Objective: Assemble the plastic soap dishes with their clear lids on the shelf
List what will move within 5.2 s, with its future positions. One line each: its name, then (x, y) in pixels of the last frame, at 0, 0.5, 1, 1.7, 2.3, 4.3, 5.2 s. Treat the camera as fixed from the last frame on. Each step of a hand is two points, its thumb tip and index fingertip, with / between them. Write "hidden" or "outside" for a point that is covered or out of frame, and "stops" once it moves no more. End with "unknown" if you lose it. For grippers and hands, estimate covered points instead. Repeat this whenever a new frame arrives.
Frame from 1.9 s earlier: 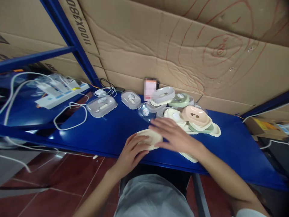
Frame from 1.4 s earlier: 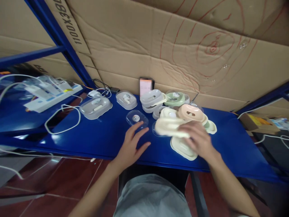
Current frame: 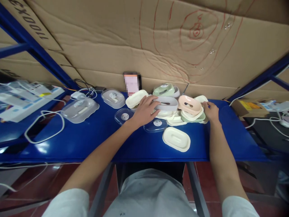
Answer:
clear lid with sticker: (113, 98) (113, 98) (113, 98) (114, 107) (141, 120) (114, 116) (114, 116)
grey slotted soap dish insert: (113, 99) (113, 99) (114, 100) (114, 109) (144, 121) (137, 118) (136, 120)
cream soap dish base: hidden hidden hidden hidden (151, 116) (192, 97) (198, 102)
clear lid with sticker: (80, 109) (80, 109) (80, 109) (80, 109) (80, 109) (80, 109) (86, 110)
grey slotted soap dish insert: (81, 111) (81, 111) (81, 111) (81, 111) (81, 111) (81, 111) (87, 112)
left hand: (160, 110)/(160, 105) (149, 112)/(151, 104) (112, 113)/(121, 105) (119, 116)/(109, 101) (136, 124)/(130, 108) (130, 131)/(141, 122) (98, 113)/(87, 106)
right hand: (204, 102)/(202, 104) (208, 106)/(204, 101) (179, 145)/(169, 136) (168, 146)/(163, 137) (148, 120)/(154, 105) (195, 92)/(194, 92) (212, 103)/(208, 100)

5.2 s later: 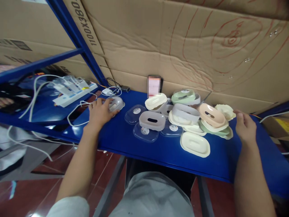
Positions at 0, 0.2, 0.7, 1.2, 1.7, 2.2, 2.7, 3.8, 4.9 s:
clear lid with sticker: (113, 104) (116, 106) (158, 126) (148, 105) (152, 109) (144, 100) (130, 100) hidden (129, 102)
grey slotted soap dish insert: (114, 106) (117, 107) (161, 127) (149, 107) (155, 109) (181, 96) (212, 104) (220, 106) (220, 106)
cream soap dish base: hidden hidden (173, 126) (169, 101) (163, 104) (156, 107) (156, 107) (144, 103) (173, 148)
left hand: (122, 108)/(114, 101) (123, 110)/(114, 103) (160, 137)/(152, 117) (154, 114)/(142, 103) (158, 118)/(148, 104) (154, 112)/(144, 96) (138, 103)/(133, 98) (142, 97)/(138, 91) (165, 158)/(165, 157)
right hand: (238, 116)/(233, 112) (232, 120)/(229, 114) (167, 129)/(174, 110) (180, 94)/(178, 96) (160, 115)/(164, 102) (194, 96)/(188, 96) (217, 104)/(213, 102) (182, 132)/(177, 126) (214, 124)/(213, 119)

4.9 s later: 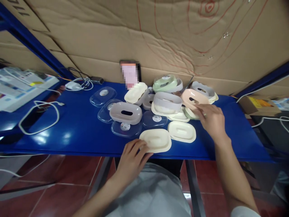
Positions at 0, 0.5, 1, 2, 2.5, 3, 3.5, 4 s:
cream soap dish base: (182, 131) (182, 131) (172, 135) (150, 144) hidden hidden hidden hidden
clear lid with sticker: (126, 128) (126, 128) (126, 128) (121, 135) (146, 138) (146, 139) (148, 143) (219, 136)
grey slotted soap dish insert: (126, 113) (126, 113) (126, 113) (126, 113) (126, 113) (126, 113) (126, 113) (124, 123)
cream soap dish base: (155, 140) (127, 148) (79, 126) (85, 125) stops
peach slotted soap dish insert: (195, 100) (188, 135) (178, 129) (148, 144) (142, 140) (142, 140) (145, 145) (218, 137)
left hand: (149, 151)/(149, 150) (116, 161)/(117, 160) (81, 141)/(77, 134) (124, 142)/(124, 130) (148, 153)/(149, 134) (146, 157)/(147, 141) (145, 153)/(151, 143) (123, 136)/(122, 126)
right hand: (196, 109)/(194, 105) (197, 147)/(193, 141) (183, 141)/(181, 132) (160, 155)/(161, 137) (155, 151)/(152, 134) (160, 153)/(155, 137) (161, 154)/(156, 140) (222, 149)/(231, 136)

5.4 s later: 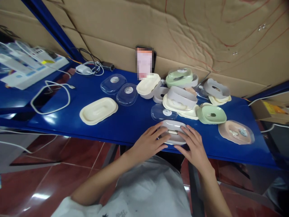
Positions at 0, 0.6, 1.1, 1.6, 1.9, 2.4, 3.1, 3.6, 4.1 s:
clear lid with sticker: (164, 112) (166, 114) (167, 131) (166, 131) (178, 135) (202, 136) (239, 136) stops
grey slotted soap dish insert: (173, 132) (168, 134) (168, 133) (166, 133) (178, 137) (202, 137) (237, 137) stops
cream soap dish base: (98, 111) (98, 111) (98, 111) (98, 111) (98, 111) (102, 113) (163, 134) hidden hidden
green slotted soap dish insert: (212, 114) (212, 114) (212, 114) (212, 114) (212, 114) (212, 114) (216, 113) (164, 130) (158, 132)
left hand: (167, 145)/(169, 137) (155, 119)/(164, 111) (152, 139)/(159, 129) (158, 142)/(164, 132) (149, 139)/(154, 128) (100, 127)/(98, 118) (152, 141)/(154, 137) (152, 142)/(155, 129) (151, 142)/(154, 133)
right hand: (176, 145)/(176, 132) (174, 146)/(172, 134) (170, 144)/(176, 127) (171, 143)/(172, 129) (184, 148)/(186, 135) unknown

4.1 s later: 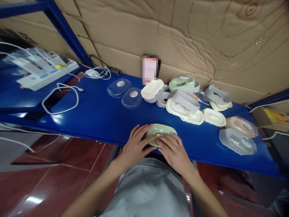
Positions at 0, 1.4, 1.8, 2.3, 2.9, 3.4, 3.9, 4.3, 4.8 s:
grey slotted soap dish insert: (186, 101) (186, 101) (186, 101) (186, 101) (186, 101) (184, 118) (156, 141) (171, 131) (166, 130)
clear lid with sticker: (132, 98) (163, 134) (145, 128) (103, 115) stops
green slotted soap dish insert: (162, 135) (163, 136) (144, 130) (104, 117) stops
clear lid with sticker: hidden hidden hidden hidden (164, 136) (141, 118) stops
cream soap dish base: (180, 110) (180, 110) (180, 110) (180, 110) (180, 110) (180, 110) (177, 122) (171, 131) (166, 130)
left hand: (153, 145)/(157, 136) (161, 147)/(166, 129) (142, 139)/(145, 125) (128, 122)/(125, 110) (153, 142)/(155, 140) (152, 136)/(160, 128) (150, 153)/(154, 152) (164, 140)/(168, 139) (156, 139)/(160, 133)
right hand: (160, 148)/(155, 141) (165, 147)/(166, 133) (166, 148)/(170, 130) (187, 118)/(186, 113) (172, 144)/(170, 137) (184, 133)/(180, 125) (177, 139)/(174, 128) (176, 144)/(176, 132) (180, 135)/(175, 126)

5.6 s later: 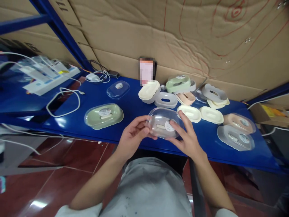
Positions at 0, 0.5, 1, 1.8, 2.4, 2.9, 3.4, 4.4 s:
grey slotted soap dish insert: (163, 126) (158, 129) (156, 130) (109, 120) (104, 119) stops
clear lid with sticker: (118, 89) (118, 89) (118, 89) (115, 90) (137, 115) (137, 115) (137, 115) (146, 115)
clear lid with sticker: (164, 122) (159, 127) (157, 128) (109, 118) (103, 117) stops
cream soap dish base: (149, 90) (149, 90) (149, 90) (149, 90) (148, 90) (164, 131) (160, 135) (167, 132)
grey slotted soap dish insert: (166, 100) (166, 100) (166, 100) (166, 100) (166, 100) (166, 100) (169, 102) (168, 132)
left hand: (148, 129)/(150, 117) (151, 138)/(154, 127) (146, 135)/(149, 125) (114, 127)/(112, 119) (125, 129)/(127, 119) (144, 136)/(153, 127) (158, 145)/(159, 137) (145, 122)/(147, 115)
right hand: (166, 136)/(169, 122) (162, 139)/(161, 124) (163, 140)/(162, 126) (124, 97)/(116, 91) (141, 105)/(139, 98) (174, 143)/(166, 138) (172, 108)/(168, 106) (174, 144)/(172, 133)

